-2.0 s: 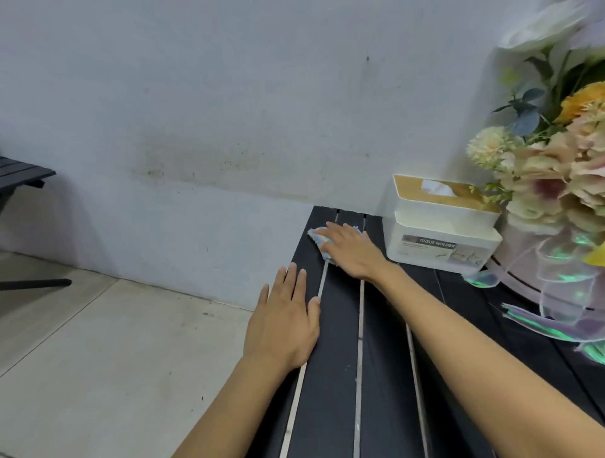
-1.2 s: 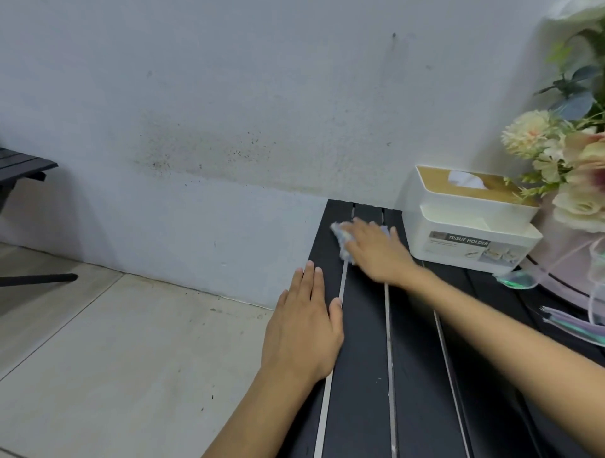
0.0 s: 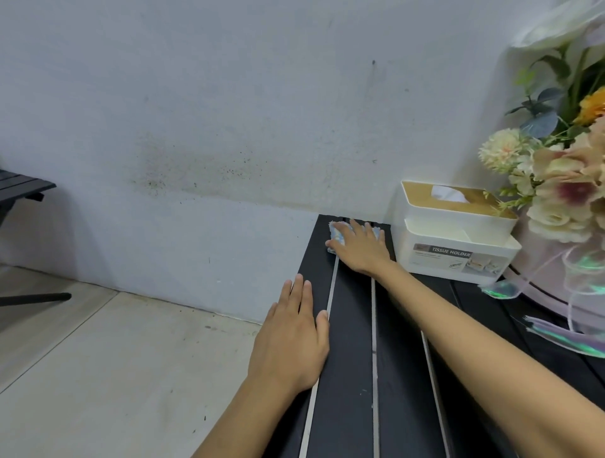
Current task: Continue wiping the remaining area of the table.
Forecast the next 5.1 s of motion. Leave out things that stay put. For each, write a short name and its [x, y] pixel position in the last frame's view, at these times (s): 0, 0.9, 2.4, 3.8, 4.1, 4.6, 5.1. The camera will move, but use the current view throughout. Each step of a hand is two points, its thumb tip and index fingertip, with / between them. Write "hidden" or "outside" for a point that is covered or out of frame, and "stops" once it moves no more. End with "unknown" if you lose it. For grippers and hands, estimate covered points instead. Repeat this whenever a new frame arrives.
light blue cleaning cloth: [350, 238] [337, 282] [339, 329] [368, 324] outside [366, 358] outside
left hand: [320, 303]/[304, 270] [321, 305]/[305, 272] outside/[234, 442] outside/[243, 411] outside/[245, 410] outside/[245, 408] outside
right hand: [329, 240]/[334, 220] [325, 288]/[316, 257] [328, 337]/[314, 301] [359, 332]/[344, 298] outside [352, 364]/[335, 326] outside

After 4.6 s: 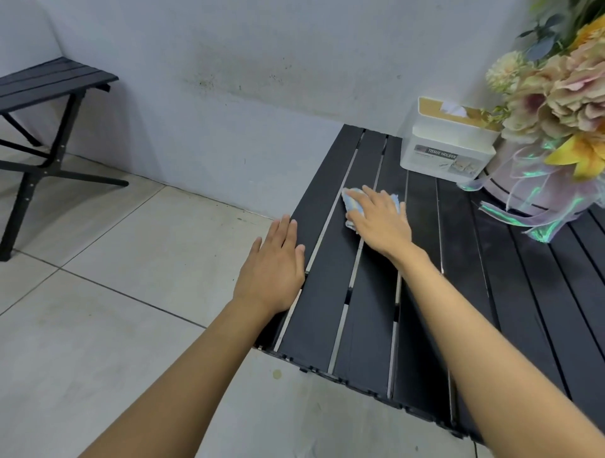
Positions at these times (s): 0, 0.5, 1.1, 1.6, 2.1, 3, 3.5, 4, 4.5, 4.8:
light blue cleaning cloth: [365, 208] [334, 287] [307, 291] [315, 262] [393, 239] [434, 299] [438, 233] [422, 297] [416, 317] [433, 269]
left hand: [297, 241]/[292, 214] [276, 305]/[275, 260] [274, 297]/[272, 245] [276, 283]/[273, 242] [286, 279]/[278, 240] [371, 281]/[352, 234] [365, 271]/[350, 234] [370, 276]/[346, 247] [362, 274]/[341, 254] [369, 279]/[354, 234]
right hand: [355, 208]/[348, 189] [329, 297]/[305, 259] [294, 304]/[276, 264] [301, 267]/[290, 237] [379, 241]/[371, 216] [429, 310]/[402, 268] [423, 234]/[418, 212] [421, 309]/[394, 266] [400, 338]/[375, 291] [422, 273]/[407, 243]

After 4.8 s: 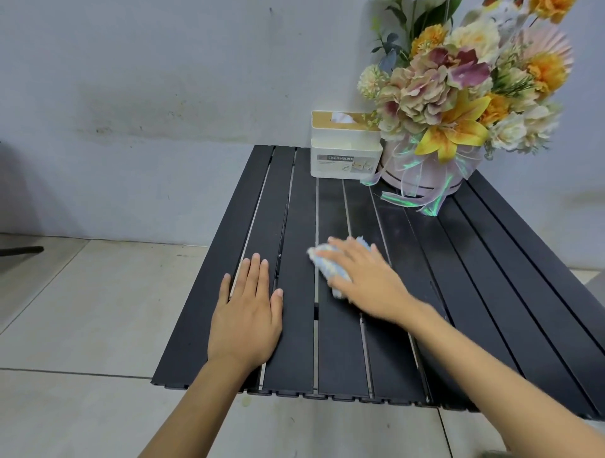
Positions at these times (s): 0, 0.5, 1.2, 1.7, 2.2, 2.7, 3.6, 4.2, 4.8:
light blue cleaning cloth: [338, 264] [395, 348] [499, 329] [437, 302] [385, 222] [386, 358] [262, 331] [260, 318] [243, 248]
left hand: [275, 291]/[263, 252] [277, 292]/[265, 254] [366, 273]/[353, 242] [362, 259]/[354, 231] [364, 259]/[355, 230] [291, 273]/[281, 246] [213, 302]/[222, 262] [208, 307]/[208, 260] [215, 296]/[210, 256]
right hand: [329, 271]/[315, 246] [402, 373]/[361, 337] [495, 342]/[460, 311] [434, 316]/[400, 286] [379, 224]/[368, 209] [391, 391]/[352, 359] [270, 347]/[229, 331] [256, 339]/[224, 304] [235, 256]/[216, 238]

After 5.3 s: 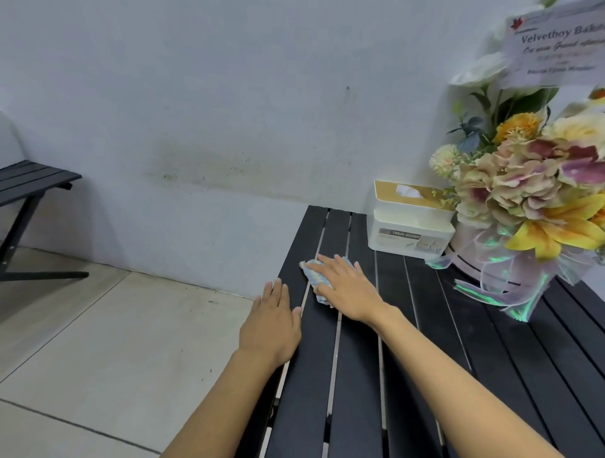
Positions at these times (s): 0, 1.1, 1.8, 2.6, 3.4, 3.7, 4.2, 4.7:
light blue cleaning cloth: [324, 278] [338, 224] [323, 228] [342, 259] [287, 280] [294, 385] [364, 450] outside
left hand: [293, 300]/[281, 275] [305, 276]/[296, 252] [305, 275]/[296, 253] [295, 304]/[290, 276] [257, 401]/[254, 334] [254, 381]/[249, 336] outside/[289, 425] outside/[399, 423]
right hand: [317, 282]/[306, 261] [324, 224]/[325, 215] [311, 230]/[312, 217] [331, 261]/[330, 243] [276, 282]/[266, 265] [283, 408]/[265, 357] outside/[325, 410] outside

